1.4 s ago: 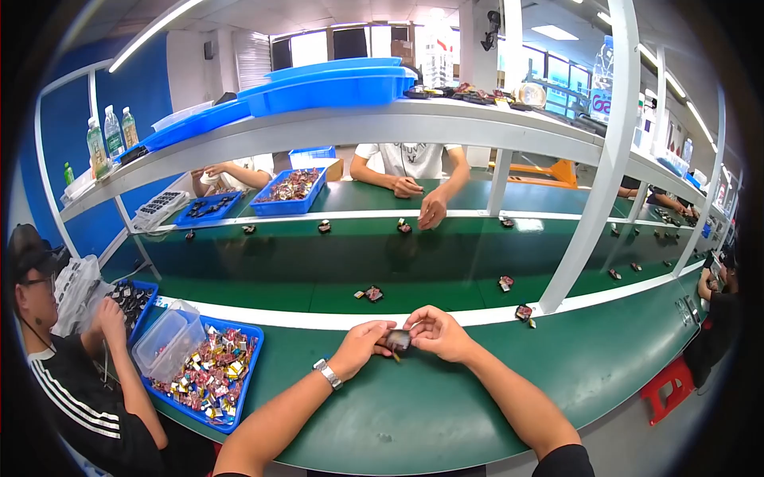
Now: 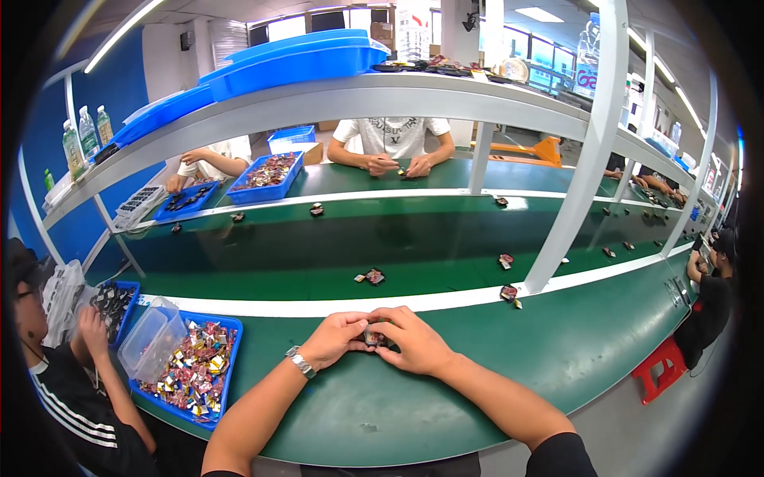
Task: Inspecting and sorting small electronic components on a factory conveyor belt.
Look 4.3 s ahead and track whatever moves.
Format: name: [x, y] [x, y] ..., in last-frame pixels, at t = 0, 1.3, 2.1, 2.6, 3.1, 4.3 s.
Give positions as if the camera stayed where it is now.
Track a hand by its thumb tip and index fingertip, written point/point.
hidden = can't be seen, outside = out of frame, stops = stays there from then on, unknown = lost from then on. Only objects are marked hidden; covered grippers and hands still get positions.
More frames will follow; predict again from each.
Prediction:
small black casing with red circuit board: [375, 339] [379, 334] [381, 328] [381, 325] [378, 321] [377, 320]
right hand: [382, 352]/[372, 330] [385, 342]/[384, 338] [380, 337]/[380, 330] [379, 336]/[377, 327] [379, 334]/[375, 325] [384, 328]/[383, 320]

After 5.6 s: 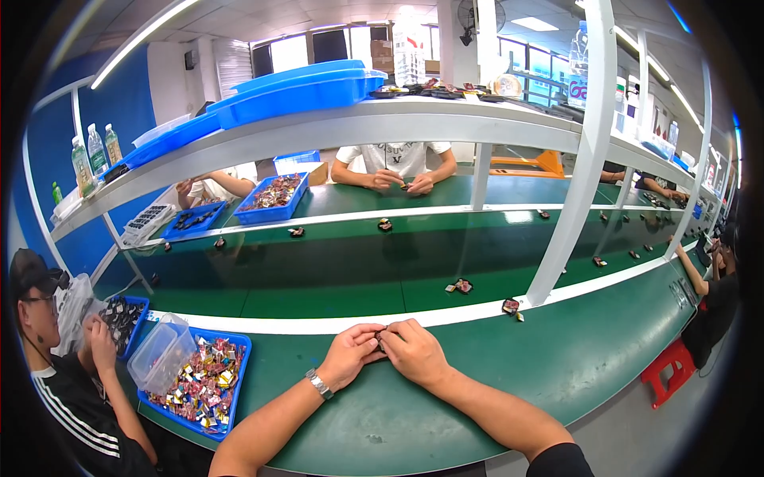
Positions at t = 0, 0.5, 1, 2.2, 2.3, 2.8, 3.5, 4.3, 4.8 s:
small black casing with red circuit board: [381, 340] [377, 327] [409, 285] [425, 285] stops
small black casing with red circuit board: [462, 286] [462, 286] [462, 286] [380, 350] [381, 347] [382, 346] [388, 342] [395, 340] [395, 340]
right hand: [387, 342]/[386, 337] [381, 336]/[382, 320] [418, 284]/[426, 268] [401, 354]/[387, 334] [398, 353]/[391, 341] [396, 352]/[394, 346] [393, 350]/[390, 346] [389, 349]/[387, 342] [387, 348]/[384, 342]

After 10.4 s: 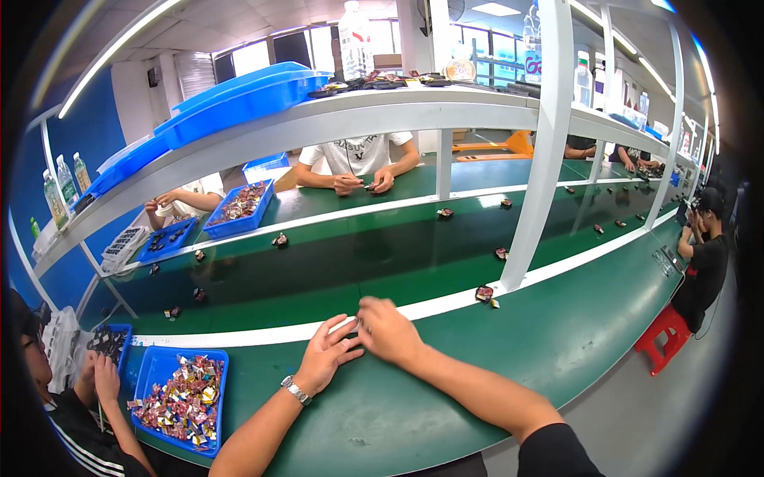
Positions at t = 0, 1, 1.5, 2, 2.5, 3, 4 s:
small black casing with red circuit board: [361, 324] [365, 292] stops
small black casing with red circuit board: [485, 293] [402, 332] [357, 347] [360, 350] [358, 348] stops
left hand: [347, 341]/[348, 320] [362, 345]/[371, 334] [352, 342]/[364, 332] [357, 349]/[360, 343] [355, 347]/[360, 336] [351, 345]/[358, 336] [348, 343]/[354, 333]
right hand: [365, 327]/[363, 316] [410, 345]/[404, 312] [369, 357]/[362, 347] [368, 352]/[367, 347] [366, 354]/[366, 348] [362, 354]/[359, 347] [363, 351]/[358, 344]

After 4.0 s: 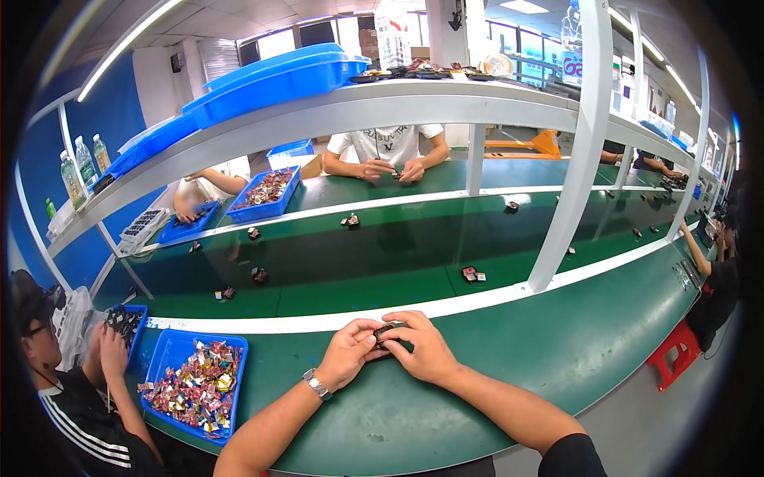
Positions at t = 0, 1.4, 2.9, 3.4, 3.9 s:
small black casing with red circuit board: [386, 335] [384, 345] [423, 339] [525, 300] [528, 300]
left hand: [373, 336]/[380, 325] [380, 343]/[383, 340] [361, 333]/[364, 331] [489, 306]/[487, 305] [496, 309]/[495, 308]
right hand: [389, 344]/[384, 338] [392, 347]/[386, 343] [421, 334]/[415, 333] [524, 295]/[524, 294] [527, 296]/[531, 295]

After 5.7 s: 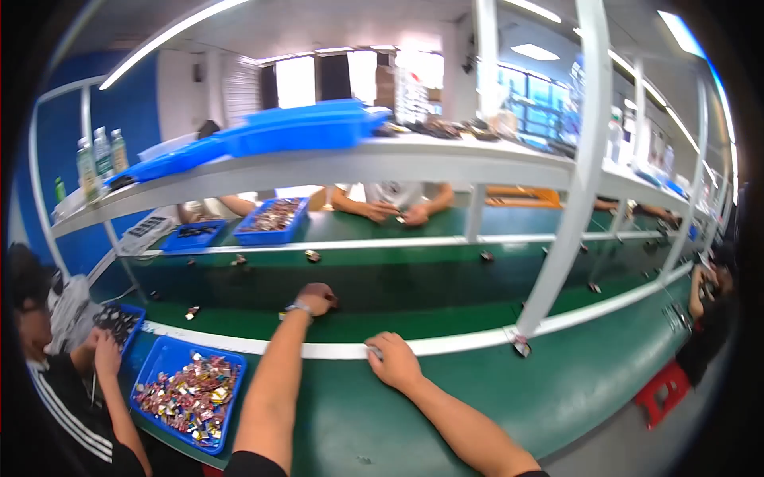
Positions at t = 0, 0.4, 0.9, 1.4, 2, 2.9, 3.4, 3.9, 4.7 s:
small black casing with red circuit board: [331, 303] [352, 361] [357, 358] [360, 362] [360, 358] stops
left hand: [322, 304]/[323, 300] [349, 357]/[349, 340] [343, 349]/[355, 340] [349, 359]/[356, 345] [350, 361]/[358, 346] [348, 359]/[356, 347] [345, 357]/[353, 346] stops
right hand: [364, 354]/[363, 346] [354, 350]/[356, 342] [362, 355]/[358, 346] [363, 361]/[354, 354] [360, 368]/[358, 360] [355, 366]/[353, 359] [355, 365]/[349, 358] [358, 364]/[351, 357] [359, 362]/[353, 353]

